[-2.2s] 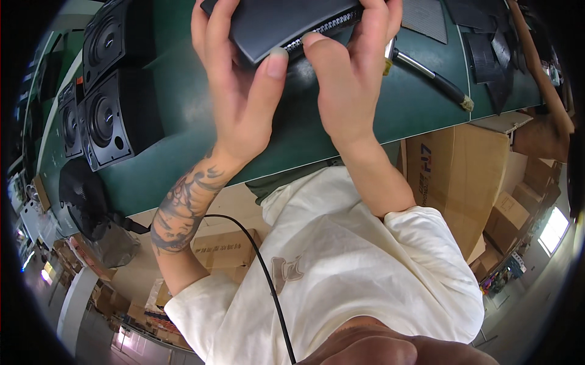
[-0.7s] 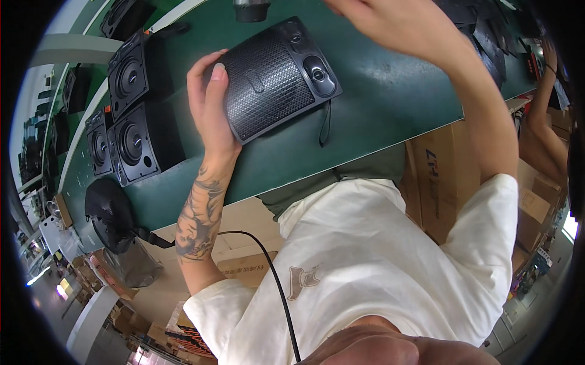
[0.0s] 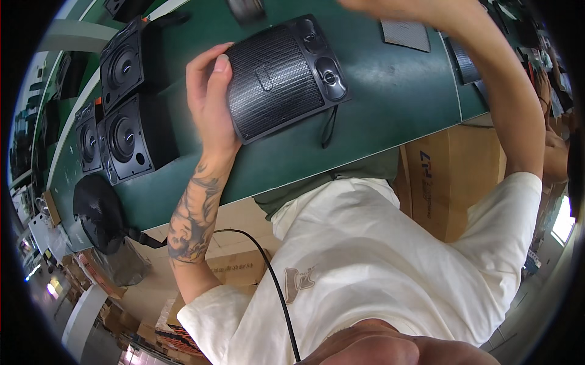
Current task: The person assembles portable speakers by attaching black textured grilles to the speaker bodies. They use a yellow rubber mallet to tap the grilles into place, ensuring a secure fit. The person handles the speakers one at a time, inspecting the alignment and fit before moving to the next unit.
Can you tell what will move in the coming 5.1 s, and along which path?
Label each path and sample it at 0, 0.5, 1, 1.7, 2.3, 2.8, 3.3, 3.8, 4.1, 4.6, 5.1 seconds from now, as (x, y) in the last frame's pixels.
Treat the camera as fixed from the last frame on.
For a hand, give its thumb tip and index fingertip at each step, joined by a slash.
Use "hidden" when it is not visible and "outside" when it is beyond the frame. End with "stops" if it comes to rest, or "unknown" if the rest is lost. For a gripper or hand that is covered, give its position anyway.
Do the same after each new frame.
black speaker with mesh grille: (282, 78) (279, 78) (288, 47) (289, 54) (293, 68) (293, 68) (290, 78) (289, 70) (288, 66) (289, 53) (290, 56)
yellow-headed rubber mallet: (288, 2) (408, 31) (402, 67) stops
left hand: (219, 64)/(221, 50) (227, 63)/(211, 43) (267, 89)/(214, 47) (259, 87)/(201, 31) (257, 77)/(213, 21) (260, 68)/(212, 13) (275, 73)/(211, 12) (263, 80)/(237, 31) (247, 78)/(232, 33) (241, 75)/(224, 29) (256, 73)/(221, 27)
right hand: outside (395, 25)/(381, 3) (377, 45)/(390, 17) (310, 58)/(348, 7) (311, 62)/(356, 5) (310, 60)/(360, 7) (319, 70)/(370, 5) (308, 52)/(352, 2) (305, 67)/outside (309, 80)/(314, 9) (309, 77)/(309, 23)

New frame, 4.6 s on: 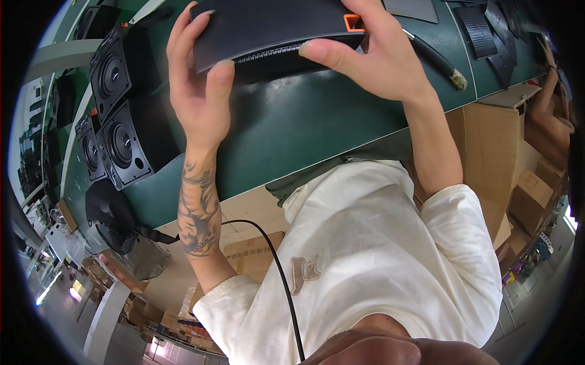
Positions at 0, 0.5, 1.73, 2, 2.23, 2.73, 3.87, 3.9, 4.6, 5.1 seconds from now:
black speaker with mesh grille: (276, 35) (277, 38) (291, 46) (293, 43) (300, 36) (301, 39) (281, 68) stops
yellow-headed rubber mallet: (413, 39) (413, 39) (413, 39) (413, 39) hidden hidden (402, 27) (401, 25) outside outside
left hand: (226, 65)/(204, 20) (242, 60)/(200, 17) (266, 98)/(237, 44) (279, 102)/(248, 38) (283, 99)/(266, 38) (281, 82)/(261, 33) (223, 47)/(227, 36) (224, 46)/(228, 35) (237, 44)/(239, 33) (235, 56)/(229, 31)
right hand: (302, 61)/outside (301, 58)/outside (316, 71)/outside (317, 71)/outside (333, 52)/outside (319, 43)/outside (409, 47)/(390, 14) (409, 43)/(390, 10) outside outside

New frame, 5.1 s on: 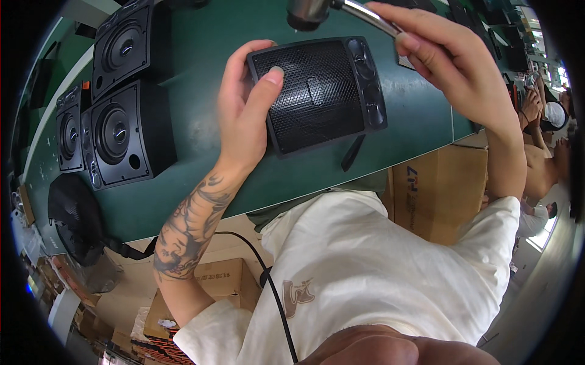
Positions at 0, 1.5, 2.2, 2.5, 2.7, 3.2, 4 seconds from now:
black speaker with mesh grille: (317, 93) (309, 76) (314, 73) (316, 70) (312, 68) (306, 62) (305, 58)
yellow-headed rubber mallet: (395, 33) (412, 56) (395, 102) (388, 76) (355, 60) (335, 25) (427, 108)
left hand: (278, 70)/(271, 43) (261, 57)/(252, 36) (235, 47)/(243, 31) (234, 31)/(259, 23) (228, 36)/(248, 19) (220, 35)/(246, 24) (288, 98)/(288, 44)
right hand: (405, 44)/(370, 12) (422, 69)/(397, 31) (405, 109)/(367, 83) (397, 87)/(352, 54) (371, 66)/(330, 29) (349, 34)/outside (420, 114)/(419, 94)

